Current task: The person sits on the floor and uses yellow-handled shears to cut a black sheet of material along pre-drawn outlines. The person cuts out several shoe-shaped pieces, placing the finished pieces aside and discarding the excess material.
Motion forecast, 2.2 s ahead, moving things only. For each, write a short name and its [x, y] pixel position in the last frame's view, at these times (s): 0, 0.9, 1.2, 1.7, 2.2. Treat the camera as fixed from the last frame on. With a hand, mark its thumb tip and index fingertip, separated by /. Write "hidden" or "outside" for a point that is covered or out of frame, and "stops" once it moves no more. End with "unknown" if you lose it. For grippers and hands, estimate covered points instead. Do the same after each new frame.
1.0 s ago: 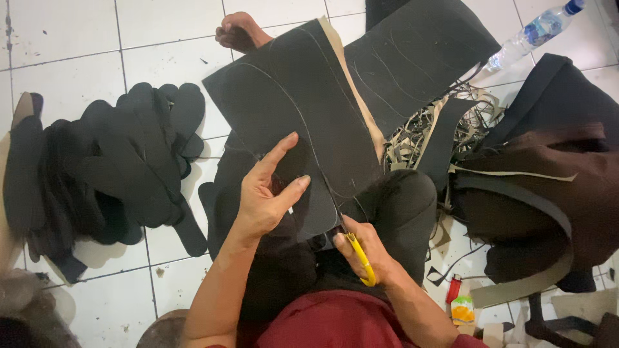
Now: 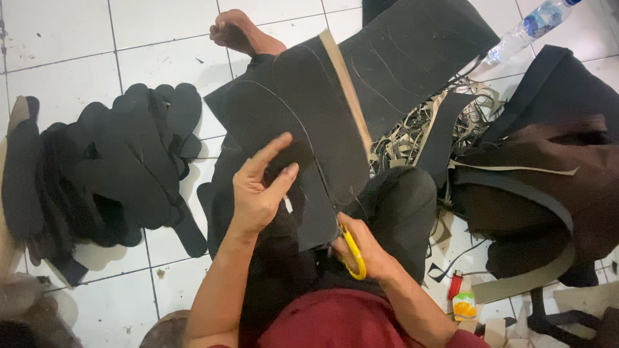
yellow-handled shears: [349, 242] [348, 232] [351, 231] [350, 232] [355, 226]
black outlined sheet with tan edge: [295, 130] [306, 145] [308, 150] [309, 162] [318, 174]
left hand: [296, 171]/[286, 139] [309, 183]/[293, 143] [313, 187]/[296, 146] [302, 178]/[283, 141] [307, 190]/[293, 152]
right hand: [328, 240]/[328, 239] [337, 246]/[329, 221] [332, 223]/[323, 219] [338, 231]/[337, 227] [343, 221]/[346, 228]

